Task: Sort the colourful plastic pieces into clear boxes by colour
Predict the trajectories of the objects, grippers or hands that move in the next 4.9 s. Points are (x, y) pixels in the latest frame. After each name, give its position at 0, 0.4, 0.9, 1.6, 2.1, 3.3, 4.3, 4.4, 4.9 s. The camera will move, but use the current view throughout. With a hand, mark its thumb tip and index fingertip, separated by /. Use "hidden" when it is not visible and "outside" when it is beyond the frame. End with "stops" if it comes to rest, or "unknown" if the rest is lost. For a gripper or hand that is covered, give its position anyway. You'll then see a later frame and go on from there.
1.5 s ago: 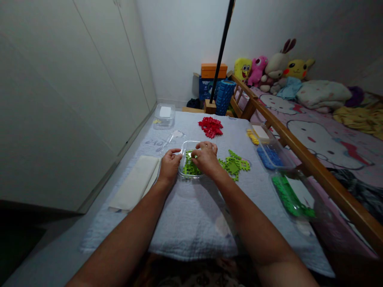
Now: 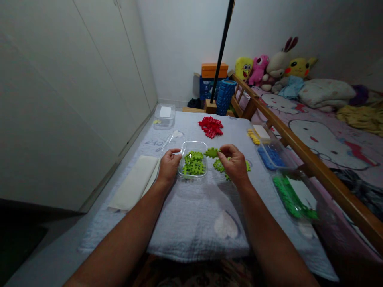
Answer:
lime green plastic piece: (212, 152) (197, 152) (197, 154) (197, 154) (197, 154) hidden hidden hidden hidden
lime green plastic piece: (218, 166) hidden hidden (218, 164) (219, 153) hidden hidden hidden hidden
right hand: (219, 153)/(219, 153) (202, 150)/(199, 150) (207, 156)/(203, 156) (217, 168)/(218, 162) (222, 156)/(219, 155) (213, 157)/(209, 156) (231, 172)/(223, 171) (232, 172)/(223, 170) (227, 170)/(223, 170)

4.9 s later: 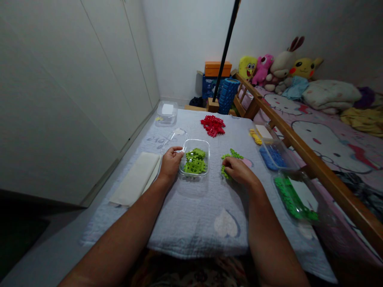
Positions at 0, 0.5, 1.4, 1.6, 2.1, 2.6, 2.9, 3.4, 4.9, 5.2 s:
lime green plastic piece: (226, 171) (227, 161) (192, 160) hidden hidden hidden hidden hidden hidden hidden
lime green plastic piece: hidden hidden (226, 159) (226, 159) (226, 159) (226, 159) (226, 155) (201, 159) hidden hidden
lime green plastic piece: hidden hidden (230, 167) (230, 167) (230, 167) (230, 167) (230, 167) (230, 167) (213, 149) (202, 153)
right hand: (228, 169)/(224, 169) (230, 163)/(228, 160) (193, 154)/(191, 151) (202, 150)/(199, 146) (227, 160)/(230, 156) (226, 162)/(228, 161) (224, 159)/(225, 159) (201, 164)/(201, 160) (211, 154)/(217, 145) (202, 157)/(206, 150)

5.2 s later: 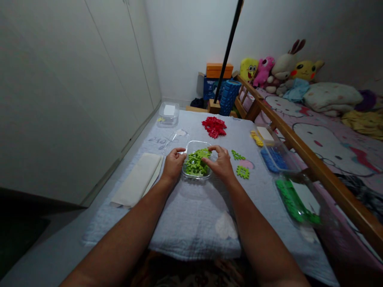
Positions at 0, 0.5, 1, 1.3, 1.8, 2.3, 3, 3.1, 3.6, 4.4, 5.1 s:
lime green triangular piece: (238, 155) (238, 155) (234, 155) (232, 154) (225, 147) (199, 156) (199, 154) (198, 153) (195, 156) hidden hidden
lime green square piece: (243, 172) (243, 172) (243, 172) (243, 172) (243, 172) (243, 172) (243, 172) (243, 172) (243, 172) (236, 165) (229, 159)
right hand: (203, 158)/(207, 152) (216, 154)/(216, 151) (235, 160)/(236, 155) (234, 158)/(234, 157) (232, 148)/(228, 150) (208, 152)/(206, 149) (206, 155)/(207, 156) (206, 153)/(205, 155) (203, 158)/(199, 157) unknown

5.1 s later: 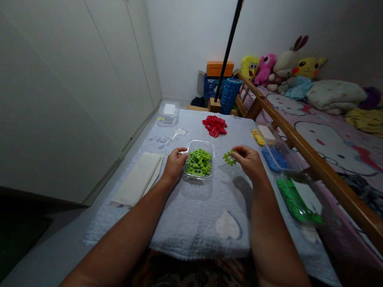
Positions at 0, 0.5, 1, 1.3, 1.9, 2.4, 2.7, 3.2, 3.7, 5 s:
clear plastic lid: (178, 140) (178, 140) (178, 140) (178, 140) (178, 142) (179, 141) (180, 136) (187, 133) (208, 139) (197, 136)
lime green square piece: (230, 158) (204, 160) hidden hidden hidden hidden hidden hidden hidden hidden
left hand: (189, 154)/(188, 151) (191, 154)/(189, 151) (188, 152)/(188, 151) (181, 154)/(183, 150) (184, 158)/(185, 156) (183, 155)/(185, 156) (180, 152)/(181, 151) (177, 148)/(178, 148) (195, 159)/(198, 160) (184, 149)/(177, 151)
right hand: (230, 154)/(231, 154) (202, 162)/(203, 160) (211, 157)/(209, 156) (220, 153)/(218, 154) (218, 154)/(217, 156) (218, 155)/(216, 157) (218, 154)/(217, 156) (220, 153)/(219, 155) (220, 149)/(222, 143) (217, 151)/(218, 144)

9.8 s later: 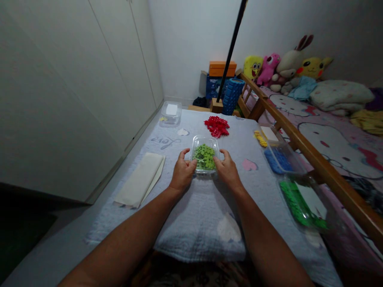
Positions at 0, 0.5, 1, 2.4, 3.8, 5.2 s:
clear plastic box: (205, 156) (204, 156) (204, 155) (204, 154) (235, 149) (243, 133)
clear plastic lid: (205, 154) (204, 154) (204, 153) (204, 152) (236, 146) (244, 131)
left hand: (199, 159)/(191, 150) (199, 160)/(192, 150) (198, 160)/(193, 151) (198, 159)/(192, 151) (200, 170)/(203, 161) (199, 145)/(199, 143)
right hand: (215, 157)/(218, 150) (213, 161)/(217, 155) (212, 161)/(215, 155) (215, 158)/(211, 157) (248, 152)/(245, 154) (237, 142)/(237, 142)

